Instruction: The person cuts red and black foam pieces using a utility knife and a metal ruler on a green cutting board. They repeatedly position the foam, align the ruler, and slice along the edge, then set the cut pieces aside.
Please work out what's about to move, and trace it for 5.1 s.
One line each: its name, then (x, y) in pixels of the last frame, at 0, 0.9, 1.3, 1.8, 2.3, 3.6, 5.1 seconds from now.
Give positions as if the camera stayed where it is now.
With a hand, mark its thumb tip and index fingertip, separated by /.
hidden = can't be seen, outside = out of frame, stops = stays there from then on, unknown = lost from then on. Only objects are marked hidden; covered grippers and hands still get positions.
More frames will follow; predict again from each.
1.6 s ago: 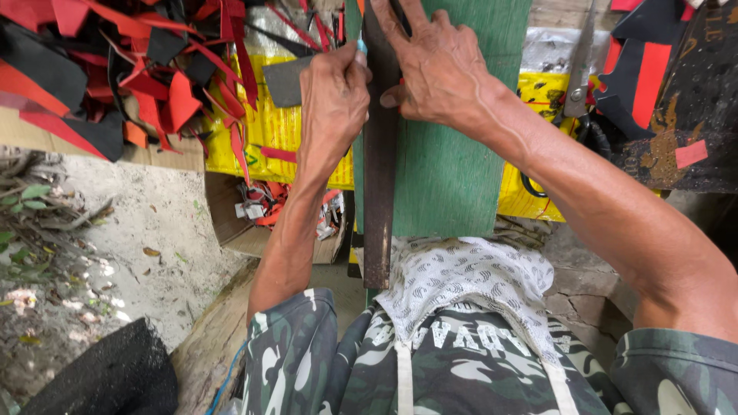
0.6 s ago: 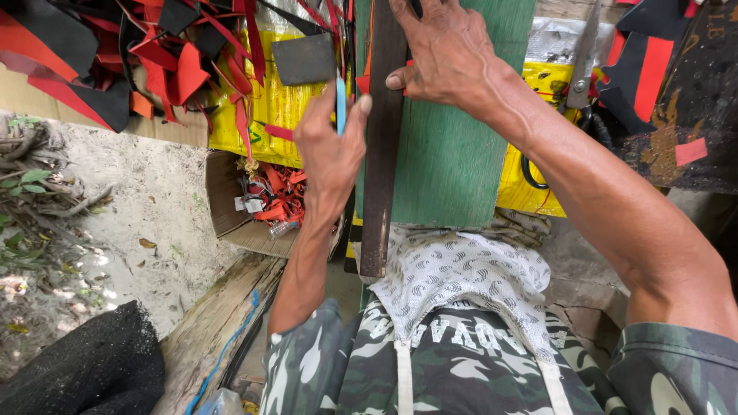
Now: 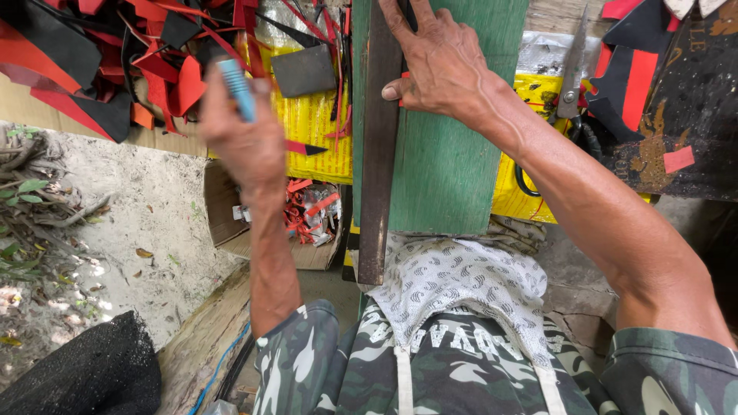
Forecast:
light blue utility knife: (236, 90) (336, 228) (330, 219) (296, 197) (431, 135) (500, 150) (500, 150)
long dark metal ruler: (379, 124) (378, 100) (382, 77) stops
black foam piece with red and orange edges: (407, 48) (393, 39) (588, 28) (601, 50) (586, 56) (637, 54) (699, 110)
left hand: (258, 75)/(235, 58) (347, 235)/(333, 225) (335, 217)/(322, 215) (294, 184)/(284, 186) (366, 115)/(338, 84) (605, 27)/outside (382, 67)/(382, 39)
right hand: (393, 96)/outside (393, 74)/(412, 53) (623, 35)/(639, 0) (696, 3)/outside (576, 103)/(624, 61) (624, 63)/(651, 20) (722, 93)/outside

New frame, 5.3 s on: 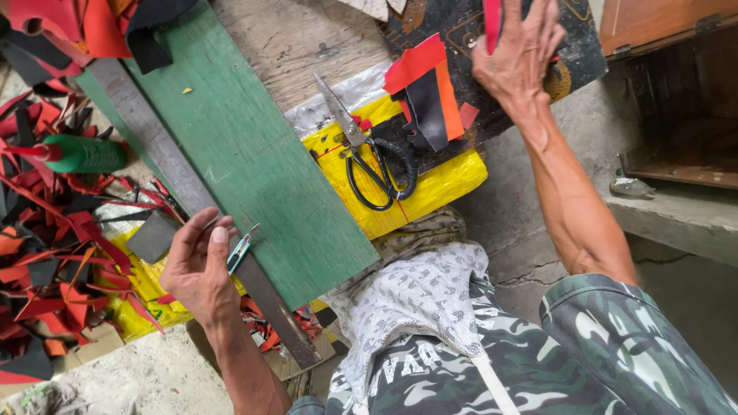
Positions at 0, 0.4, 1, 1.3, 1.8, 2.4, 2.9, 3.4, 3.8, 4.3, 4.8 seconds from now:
light blue utility knife: (240, 251) (217, 263) (166, 305) (173, 288) (174, 285) (169, 286) (167, 286) stops
thick stack of red and black foam pieces: (513, 21) outside (516, 4) stops
black foam piece with orange middle stripe: hidden hidden hidden hidden hidden outside (177, 3) (281, 133) (268, 132) (286, 135) (285, 135)
left hand: (219, 229)/(206, 213) (264, 254)/(236, 237) (218, 260)/(219, 249) (233, 260)/(236, 251) (241, 260)/(244, 252) (237, 262)/(240, 255) (233, 260)/(236, 253) (221, 253)/(224, 247) (208, 250)/(209, 244) stops
right hand: (488, 40)/outside (532, 21)/outside outside outside outside outside (195, 27)/outside outside (284, 128)/(248, 104) (288, 81)/(261, 72) (301, 127)/(280, 87)

